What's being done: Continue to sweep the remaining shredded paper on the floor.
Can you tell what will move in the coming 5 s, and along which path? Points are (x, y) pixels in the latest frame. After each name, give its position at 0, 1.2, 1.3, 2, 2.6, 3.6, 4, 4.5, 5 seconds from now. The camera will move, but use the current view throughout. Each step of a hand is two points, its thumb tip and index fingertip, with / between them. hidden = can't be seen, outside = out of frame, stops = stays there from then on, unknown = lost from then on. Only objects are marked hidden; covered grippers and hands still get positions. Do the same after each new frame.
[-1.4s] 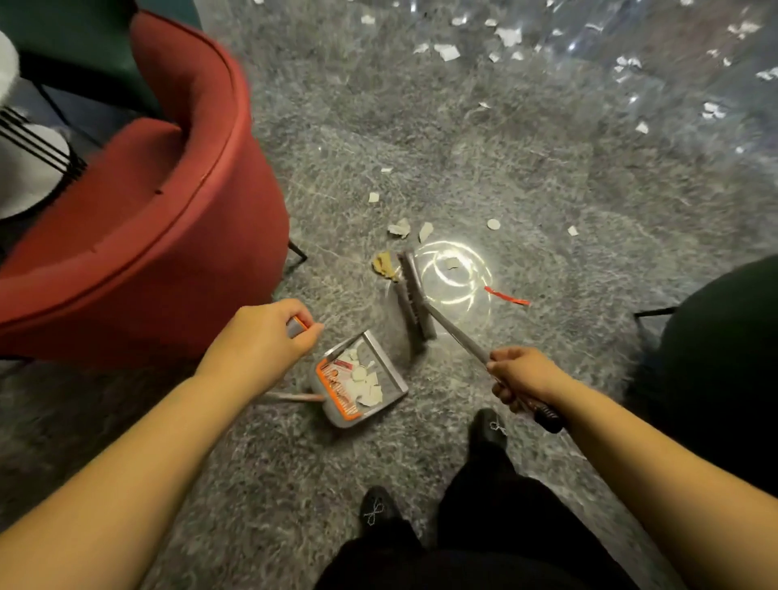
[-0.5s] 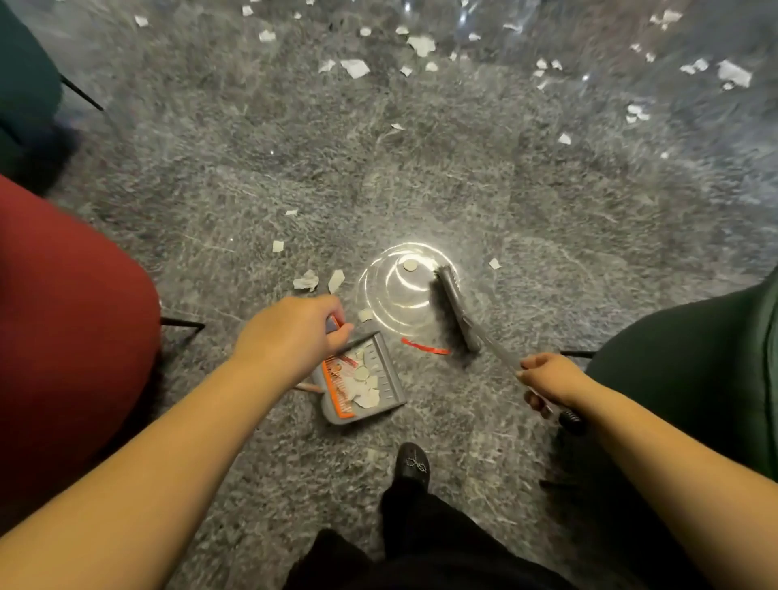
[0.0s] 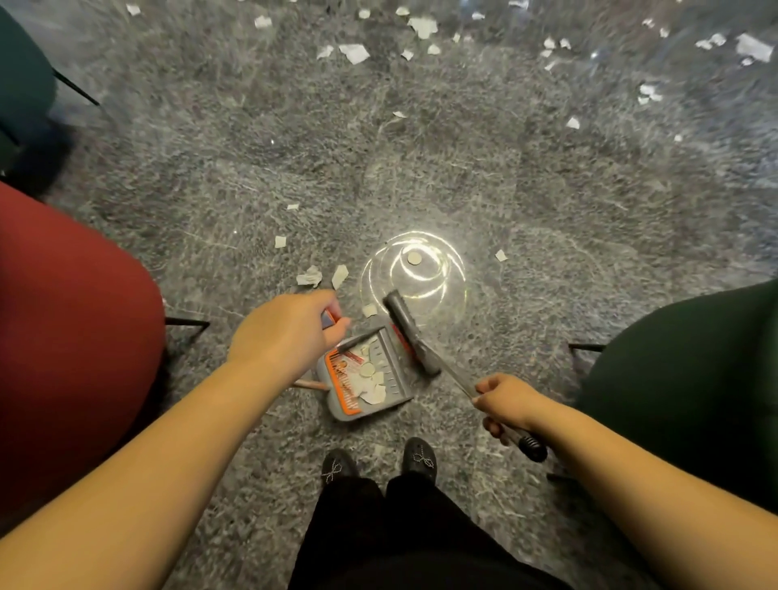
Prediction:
grey broom with long handle: (428, 350) (313, 263) (306, 251) (239, 269) (194, 349) (327, 271) (301, 309) (326, 280) (421, 195)
grey and orange dustpan: (363, 371) (151, 370) (147, 355) (129, 326) (110, 380) (224, 327) (236, 314) (249, 314) (345, 210)
red strip of wrapper: (402, 341) (253, 360) (246, 357) (245, 353) hidden (301, 334) (295, 337) (312, 318) (362, 258)
crumpled yellow paper: (292, 324) (292, 324) (292, 324) (291, 326) (271, 388) (320, 370) (320, 370) (332, 358) (371, 303)
crumpled white paper scrap: (309, 277) (309, 277) (309, 277) (292, 307) hidden hidden hidden hidden hidden
oblong white paper scrap: (339, 276) (339, 276) (339, 276) (323, 293) (284, 350) (341, 336) hidden hidden hidden
left hand: (347, 315)/(333, 321) (79, 323)/(59, 333) (82, 313)/(64, 323) (69, 295)/(57, 305) (68, 342)/(51, 353) (210, 269)/(199, 276) (211, 259)/(199, 265) (206, 260)/(196, 268) (315, 168)/(304, 171)
right hand: (480, 405)/(484, 404) (362, 294)/(362, 286) (357, 276)/(358, 269) (297, 267)/(304, 271) (262, 341)/(275, 341) (379, 302)/(377, 301) (363, 337)/(363, 329) (387, 320)/(387, 314) (464, 237)/(463, 233)

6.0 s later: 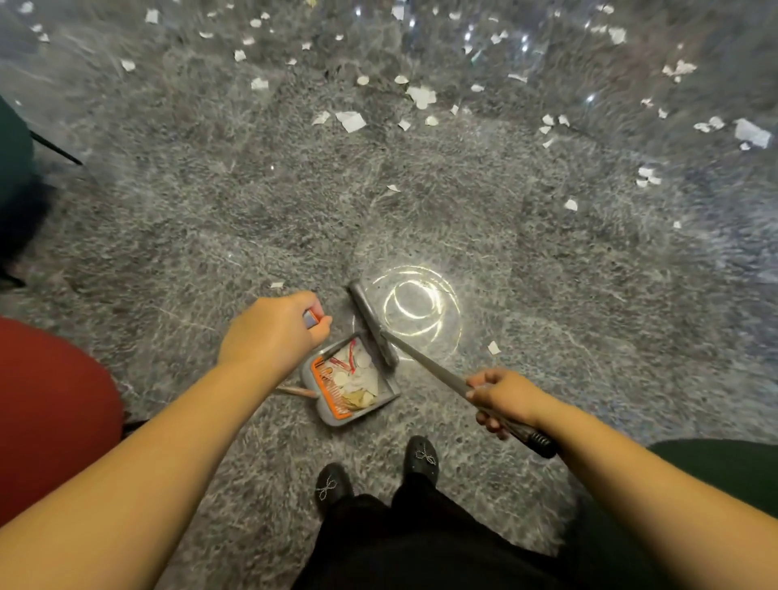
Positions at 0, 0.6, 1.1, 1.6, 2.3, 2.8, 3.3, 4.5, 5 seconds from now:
grey broom with long handle: (399, 344) (540, 333) (559, 345) (520, 355) (366, 287) (247, 269) (213, 242) (175, 299) (167, 311)
grey and orange dustpan: (350, 380) (466, 351) (502, 344) (497, 347) (278, 333) (128, 358) (94, 339) (77, 344) (81, 352)
red strip of wrapper: (351, 356) (471, 331) (508, 325) (500, 330) (269, 316) (116, 342) (83, 325) (60, 331) (67, 338)
crumpled yellow paper: (357, 398) (464, 372) (500, 362) (497, 367) (291, 351) (149, 368) (114, 346) (94, 353) (97, 361)
left hand: (325, 316)/(311, 321) (460, 292)/(452, 293) (525, 277)/(513, 279) (500, 279)/(490, 280) (211, 289)/(195, 301) (47, 311)/(29, 325) (19, 303)/outside (33, 301)/(16, 314) (34, 301)/(22, 313)
right hand: (468, 396)/(467, 390) (588, 405)/(584, 408) (594, 401)/(602, 401) (578, 415)/(582, 414) (439, 319)/(435, 318) (309, 291)/(305, 286) (269, 250)/(267, 256) (241, 302)/(246, 295) (224, 311)/(226, 313)

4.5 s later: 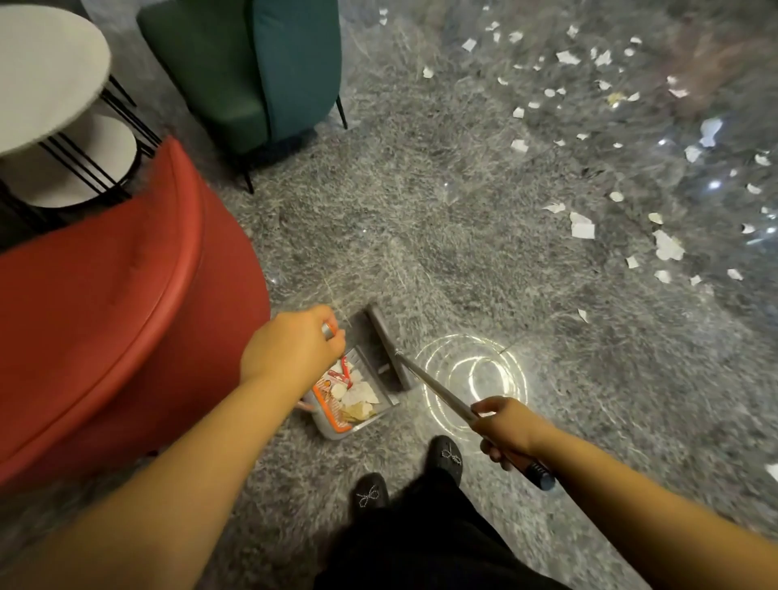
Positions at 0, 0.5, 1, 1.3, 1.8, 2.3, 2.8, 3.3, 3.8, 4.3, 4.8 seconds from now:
grey broom with long handle: (411, 366) (401, 376) (416, 369) (469, 345) (563, 325) (690, 281) (730, 227) (679, 140) (656, 113) (734, 124) outside
grey and orange dustpan: (350, 393) (345, 398) (344, 403) (391, 369) (525, 288) (658, 219) (685, 166) (672, 106) (668, 70) (744, 53) outside
red strip of wrapper: (345, 371) (343, 377) (344, 382) (392, 349) (524, 271) (657, 204) (686, 154) (675, 95) (669, 60) (744, 44) outside
crumpled yellow paper: (357, 412) (353, 418) (355, 425) (401, 390) (531, 306) (664, 235) (690, 179) (676, 118) (673, 80) (748, 62) outside
left hand: (342, 329)/(327, 335) (342, 327)/(328, 332) (332, 329)/(316, 333) (365, 303)/(350, 307) (486, 240)/(476, 242) (611, 171)/(608, 173) (647, 123)/(643, 121) (644, 71)/(640, 67) (646, 49)/(638, 41) (721, 35)/(720, 29) outside
right hand: (473, 425)/(472, 411) (450, 418)/(450, 420) (481, 428)/(478, 423) (523, 410)/(521, 407) (613, 377)/(605, 376) (730, 331)/(724, 332) (756, 281)/(758, 276) (711, 181)/(706, 183) (690, 144)/(690, 136) outside/(765, 152) outside

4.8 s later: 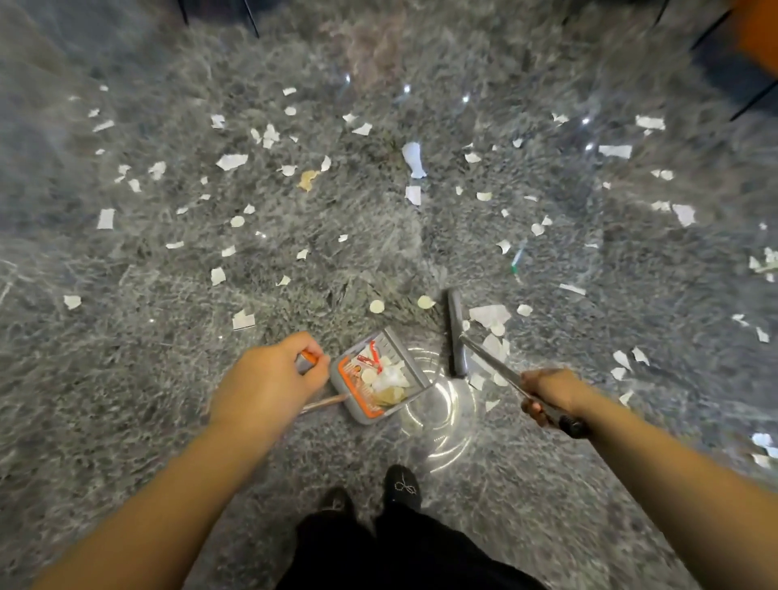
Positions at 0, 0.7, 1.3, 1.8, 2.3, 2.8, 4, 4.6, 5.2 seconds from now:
grey broom with long handle: (470, 344) (534, 312) (610, 327) (550, 308) (477, 310) (521, 314) (475, 344) (492, 346) (486, 328)
grey and orange dustpan: (379, 376) (443, 303) (489, 285) (491, 284) (474, 284) (464, 296) (439, 319) (435, 342) (389, 339)
red strip of wrapper: (376, 355) (448, 285) (494, 271) (495, 269) hidden hidden hidden hidden hidden
crumpled yellow paper: (389, 395) (442, 320) (492, 305) (493, 300) (462, 298) (459, 311) (425, 334) (425, 363) (391, 357)
large square white paper scrap: (365, 379) (365, 379) (365, 379) (526, 308) (507, 308) (482, 307) (450, 334) (449, 361) (410, 342)
large torn white paper scrap: (490, 316) (490, 316) (490, 316) (521, 277) (497, 278) (467, 279) (436, 305) (436, 329) (384, 324)
left hand: (325, 357)/(314, 367) (428, 258)/(414, 258) (471, 228)/(460, 229) (475, 229)/(465, 232) (473, 225)/(461, 228) (449, 235)/(442, 234) (446, 283)/(434, 283) (424, 289)/(412, 292) (354, 267)/(342, 275)
right hand: (524, 383)/(520, 391) (558, 382)/(556, 377) (633, 381)/(625, 385) (575, 363)/(575, 360) (515, 365)/(512, 362) (552, 381)/(547, 375) (491, 403)/(491, 399) (532, 415)/(525, 407) (515, 382)/(515, 381)

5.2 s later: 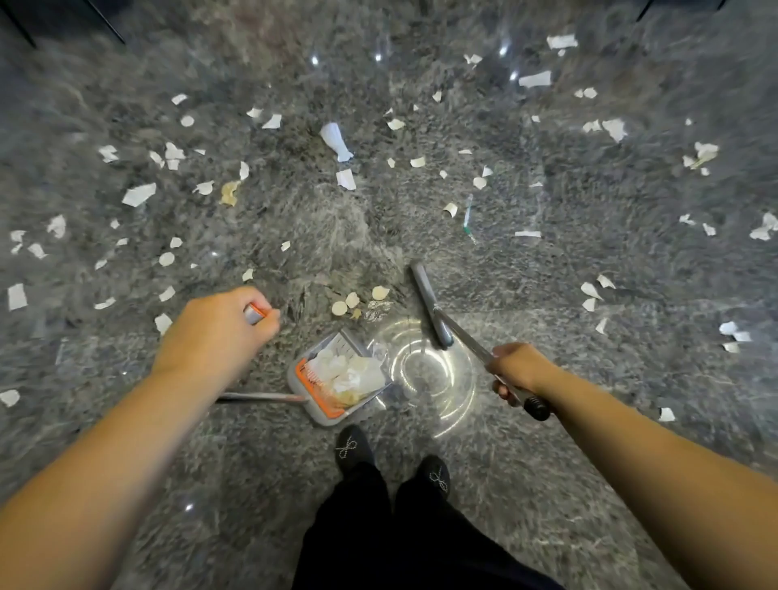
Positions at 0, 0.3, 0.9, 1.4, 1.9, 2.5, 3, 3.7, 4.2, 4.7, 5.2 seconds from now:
grey broom with long handle: (446, 320) (405, 298) (330, 310) (328, 309) (448, 254) (692, 189) outside outside outside outside outside
grey and orange dustpan: (339, 377) (301, 353) (263, 333) (260, 321) (396, 253) (697, 158) outside outside outside outside outside
crumpled yellow paper: (346, 397) (310, 371) (273, 351) (268, 342) (399, 276) (695, 182) outside outside hidden hidden hidden
large square white paper scrap: (363, 373) (324, 347) (279, 326) hidden hidden hidden hidden hidden hidden hidden hidden
large torn white paper scrap: (329, 362) (290, 340) (249, 325) hidden hidden hidden hidden hidden hidden hidden hidden
round cream paper scrap: (339, 308) (339, 308) (315, 319) hidden hidden hidden hidden hidden hidden hidden hidden
oval cream paper scrap: (381, 293) (381, 293) (296, 299) hidden hidden hidden hidden hidden hidden hidden hidden
left hand: (276, 309)/(264, 323) (223, 287)/(213, 300) (206, 272)/(195, 283) (214, 280)/(203, 285) (355, 206)/(343, 212) (662, 101)/(652, 100) outside outside outside outside outside
right hand: (489, 369)/(488, 368) (446, 338)/(447, 343) (383, 339)/(378, 339) (388, 343)/(381, 338) (499, 314)/(491, 311) (726, 255)/(727, 251) outside outside outside outside outside

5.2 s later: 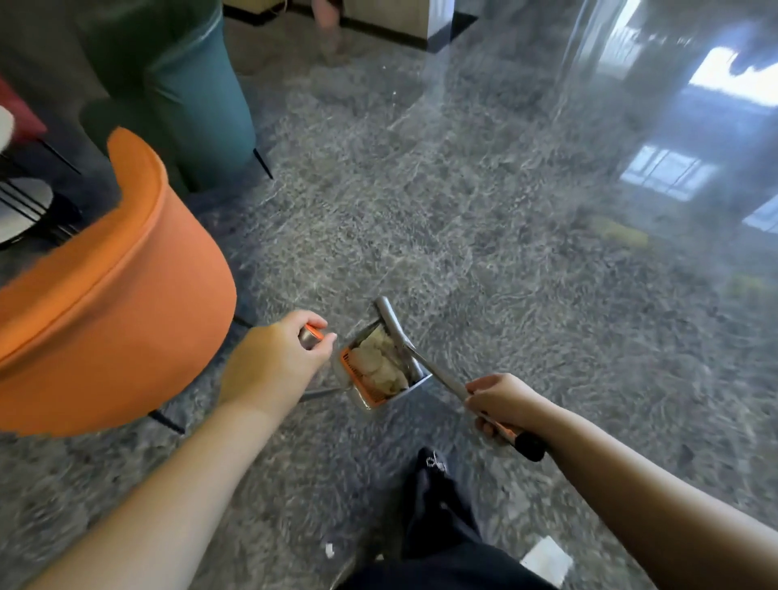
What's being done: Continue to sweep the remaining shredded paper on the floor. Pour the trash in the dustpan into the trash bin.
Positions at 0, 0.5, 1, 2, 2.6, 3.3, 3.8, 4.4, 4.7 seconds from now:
grey broom with long handle: (422, 359) (400, 185) (362, 80) outside outside outside outside outside outside
grey and orange dustpan: (382, 365) (367, 158) (331, 49) outside outside outside outside outside outside
left hand: (333, 335)/(324, 329) (327, 138)/(321, 134) (305, 33)/(299, 31) outside outside outside outside outside outside
right hand: (472, 408)/(468, 405) (437, 207)/(436, 214) (387, 100)/(384, 98) outside outside outside outside outside outside

